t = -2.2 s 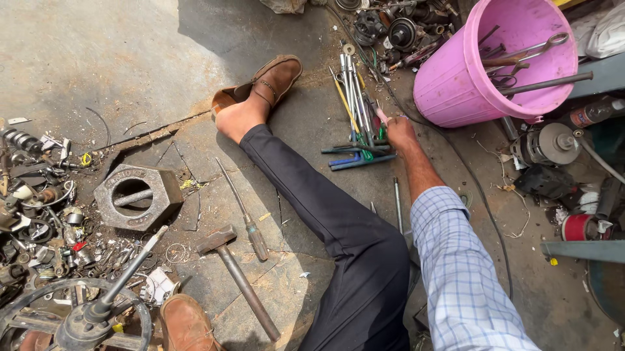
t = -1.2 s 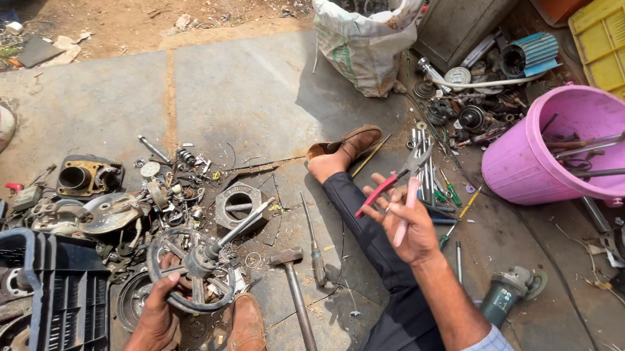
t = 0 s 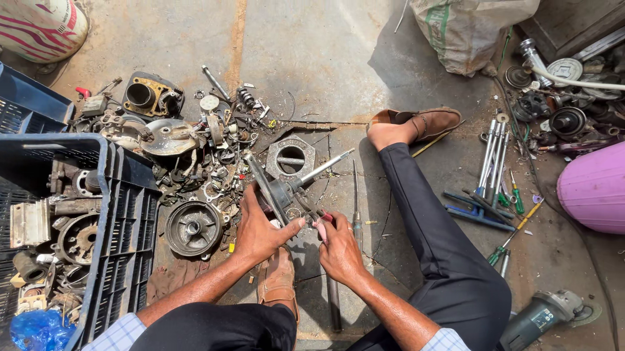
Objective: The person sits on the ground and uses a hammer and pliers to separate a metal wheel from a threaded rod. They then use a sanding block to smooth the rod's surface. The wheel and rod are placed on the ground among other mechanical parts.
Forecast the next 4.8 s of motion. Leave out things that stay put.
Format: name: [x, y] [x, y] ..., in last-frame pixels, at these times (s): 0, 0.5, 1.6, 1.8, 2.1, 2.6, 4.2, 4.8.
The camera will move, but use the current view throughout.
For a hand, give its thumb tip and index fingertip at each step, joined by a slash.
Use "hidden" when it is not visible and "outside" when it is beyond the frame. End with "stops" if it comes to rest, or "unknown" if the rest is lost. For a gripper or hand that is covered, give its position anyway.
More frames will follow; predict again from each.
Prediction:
spoked metal pulley wheel: [269, 193] [277, 196] [273, 193] [279, 195] [288, 197] [305, 203] [239, 167] [254, 179]
threaded steel rod with pink block base: [312, 174] [314, 182] [325, 181] [332, 180] [346, 185] [349, 178] [272, 175] [316, 155]
pliers with red and pink handles: [314, 220] [314, 226] [317, 228] [319, 233] [326, 246] [335, 239] hidden [310, 200]
small dark metal bushing: [295, 183] hidden [302, 186] [307, 187] [314, 192] [321, 191] hidden [287, 165]
left hand: [302, 223]/[251, 180] [305, 233]/[268, 182] [290, 215]/[255, 169] [279, 214]/[260, 172] [276, 222]/[270, 180] [273, 209]/[288, 182] [240, 154]/[237, 133] [241, 174]/[236, 153]
right hand: [325, 244]/[321, 219] [325, 246]/[321, 225] [311, 240]/[309, 237] [316, 244]/[308, 239] [327, 256]/[311, 250] [348, 243]/[327, 245] unknown

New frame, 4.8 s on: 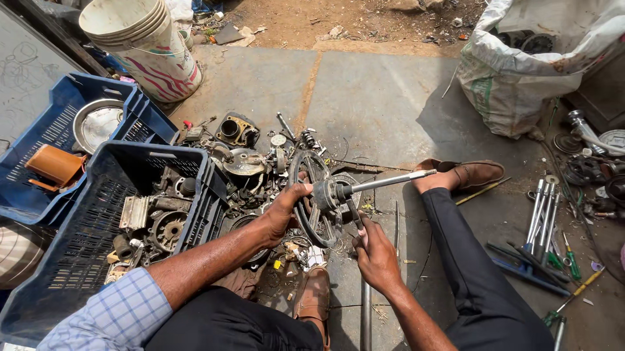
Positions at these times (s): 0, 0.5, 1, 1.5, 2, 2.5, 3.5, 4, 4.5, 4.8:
spoked metal pulley wheel: [314, 198] [341, 207] [339, 226] [360, 205] [348, 204] [340, 212] [362, 207] [354, 206] [344, 213] [338, 226]
threaded steel rod with pink block base: [371, 184] [397, 206] [403, 230] [407, 215] [405, 222] [402, 238] [404, 218] [403, 222] [405, 232] [402, 250]
pliers with red and pink handles: [359, 226] [375, 234] [381, 247] [376, 241] [368, 242] [387, 244] [373, 247] [372, 244] [387, 244] [397, 239]
small dark metal bushing: [344, 191] [369, 207] [371, 227] [382, 210] [374, 213] [373, 225] [380, 214] [378, 215] [375, 224] [373, 240]
left hand: [307, 189]/[301, 176] [349, 222]/[329, 178] [338, 212]/[334, 198] [351, 215]/[345, 174] [340, 182]/[346, 181] [342, 205]/[339, 208] [358, 214]/[348, 174] [348, 192]/[338, 192] [336, 187]/[328, 215] [333, 199]/[336, 219]
right hand: [362, 248]/[364, 217] [366, 243]/[377, 212] [373, 246]/[379, 229] [360, 250]/[364, 246] [356, 251]/[359, 245] [387, 246]/[392, 226] [359, 259]/[360, 248] [359, 256]/[361, 248] [384, 246]/[390, 225] [394, 239]/[401, 223]

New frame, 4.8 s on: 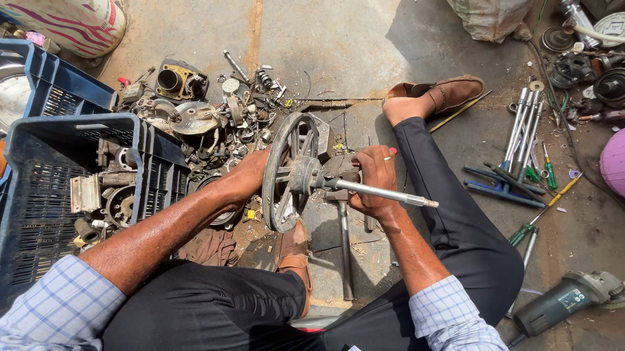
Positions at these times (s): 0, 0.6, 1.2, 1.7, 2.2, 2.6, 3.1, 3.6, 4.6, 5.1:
spoked metal pulley wheel: [292, 173] [308, 165] [292, 168] [288, 172] [292, 185] [292, 175] [286, 177] [285, 175] stops
threaded steel rod with pink block base: [363, 188] [364, 163] [355, 171] [349, 178] [355, 194] [361, 180] [355, 174] [357, 170] [341, 181] [349, 176]
pliers with red and pink handles: [355, 177] [343, 190] [336, 190] [339, 190] [349, 174] [336, 188] [340, 186] [340, 187] [334, 197] [332, 194]
small dark metal bushing: [330, 182] [341, 163] [327, 170] [324, 175] [326, 190] [330, 178] [323, 175] [323, 172] [317, 178] [319, 175]
left hand: [280, 145]/[291, 165] [304, 176]/[298, 133] [298, 175]/[286, 147] [293, 174]/[294, 156] [295, 179]/[292, 166] [292, 172]/[297, 164] [286, 164]/[298, 182] [283, 163]/[295, 175] [289, 174]/[281, 163] [282, 167]/[284, 165]
right hand: [353, 178]/[357, 160] [334, 202]/[333, 189] [335, 203]/[334, 179] [336, 192]/[341, 175] [335, 178]/[347, 159] [328, 191]/[334, 159] [338, 189]/[340, 154] [341, 189]/[346, 153] [335, 199]/[335, 180] [324, 198]/[334, 164]

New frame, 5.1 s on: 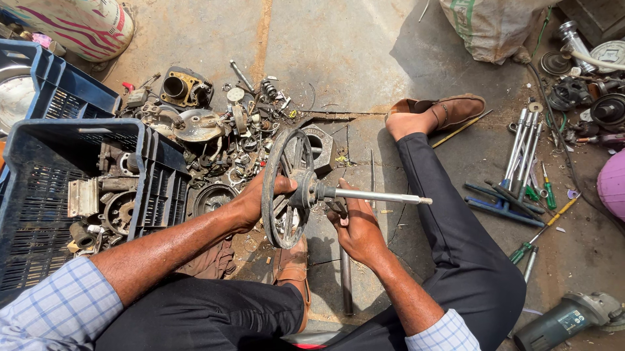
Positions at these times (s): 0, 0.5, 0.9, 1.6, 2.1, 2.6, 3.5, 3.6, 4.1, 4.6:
spoked metal pulley wheel: [290, 189] [292, 192] [293, 185] [296, 226] [301, 235] [170, 163] [264, 171] [267, 173] [279, 182] [286, 208]
threaded steel rod with pink block base: [359, 194] [363, 196] [363, 188] [354, 258] [370, 268] [242, 146] [326, 169] [328, 170] [328, 178] [335, 214]
pliers with red and pink handles: [341, 212] [342, 213] [340, 214] [373, 255] [402, 254] [373, 250] [320, 243] [313, 241] [316, 251] [331, 278]
small dark metal bushing: [328, 192] [329, 194] [331, 188] [330, 246] [344, 255] [215, 156] [311, 171] [311, 172] [314, 180] [320, 211]
left hand: [292, 184]/[292, 180] [292, 185]/[297, 193] [294, 183]/[293, 175] [296, 245]/[300, 197] [300, 251]/[304, 206] [183, 169]/[199, 167] [271, 181]/[256, 156] [275, 184]/[258, 154] [279, 200]/[257, 153] [274, 234]/[274, 170]
right hand: [332, 215]/[343, 181] [345, 218]/[346, 189] [329, 216]/[336, 214] [371, 259]/[369, 243] [414, 258]/[401, 235] [526, 275]/[528, 246] [314, 265]/[300, 257] [309, 265]/[291, 253] [317, 260]/[297, 257] [321, 296]/[321, 302]

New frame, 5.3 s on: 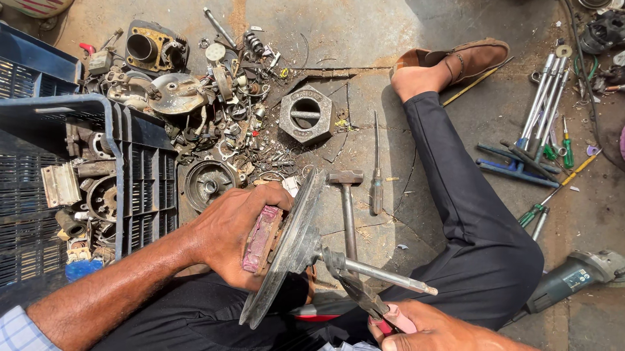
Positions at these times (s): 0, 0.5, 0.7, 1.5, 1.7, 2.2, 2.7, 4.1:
spoked metal pulley wheel: [286, 249] [283, 234] [288, 207] [269, 181] [271, 186] [270, 189] [286, 182] [263, 160]
threaded steel rod with pink block base: [352, 265] [351, 251] [341, 211] [349, 170] [351, 176] [351, 174] [371, 158] [322, 158]
pliers with red and pink handles: [379, 310] [373, 297] [343, 269] [351, 193] [358, 195] [360, 199] [368, 179] [359, 198]
small dark metal bushing: [335, 261] [331, 245] [325, 208] [316, 170] [315, 177] [310, 176] [330, 164] [309, 156]
left hand: [273, 280]/[288, 205] [279, 265]/[286, 191] [282, 235]/[274, 172] [259, 172]/[276, 184] [260, 177]/[282, 191] [258, 182]/[287, 196] [273, 166]/[304, 178] [272, 171]/[246, 136]
right hand: [386, 344]/[385, 343] [386, 330]/[382, 334] [348, 299]/[336, 300] [350, 208]/[357, 171] [362, 205]/[368, 161] [361, 208]/[370, 162] [367, 194]/[377, 156] [364, 209]/[371, 198]

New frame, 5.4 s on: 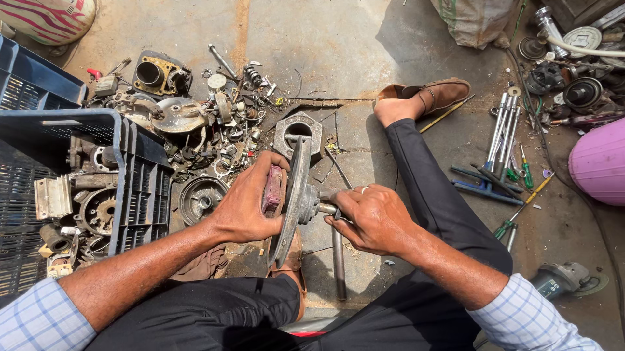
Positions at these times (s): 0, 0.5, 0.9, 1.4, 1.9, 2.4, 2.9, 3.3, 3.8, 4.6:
spoked metal pulley wheel: [293, 203] [284, 205] [265, 210] [204, 168] [221, 170] [243, 175] [269, 186] [270, 186] [283, 192] [370, 172]
threaded steel rod with pink block base: [325, 208] [327, 213] [312, 219] [259, 156] [284, 162] [310, 167] [318, 188] [320, 188] [321, 199] [288, 173]
small dark metal bushing: [339, 212] [356, 221] [366, 229] [352, 185] [339, 143] stops
left hand: [295, 217]/[283, 168] [285, 225]/[277, 173] [265, 232]/[260, 177] [215, 187]/[192, 145] [218, 173]/[224, 164] [238, 173]/[253, 179] [267, 185]/[274, 176] [273, 196]/[266, 152] [290, 207]/[273, 168] [244, 185]/[226, 152]
right hand: [328, 222]/[339, 209] [345, 228]/[356, 215] [355, 234]/[363, 222] [415, 220]/[427, 215] [396, 158]/[408, 132] [396, 166]/[401, 142] [323, 196]/[328, 174] [328, 190]/[336, 179] [307, 216]/[326, 166] [370, 193]/[369, 157]

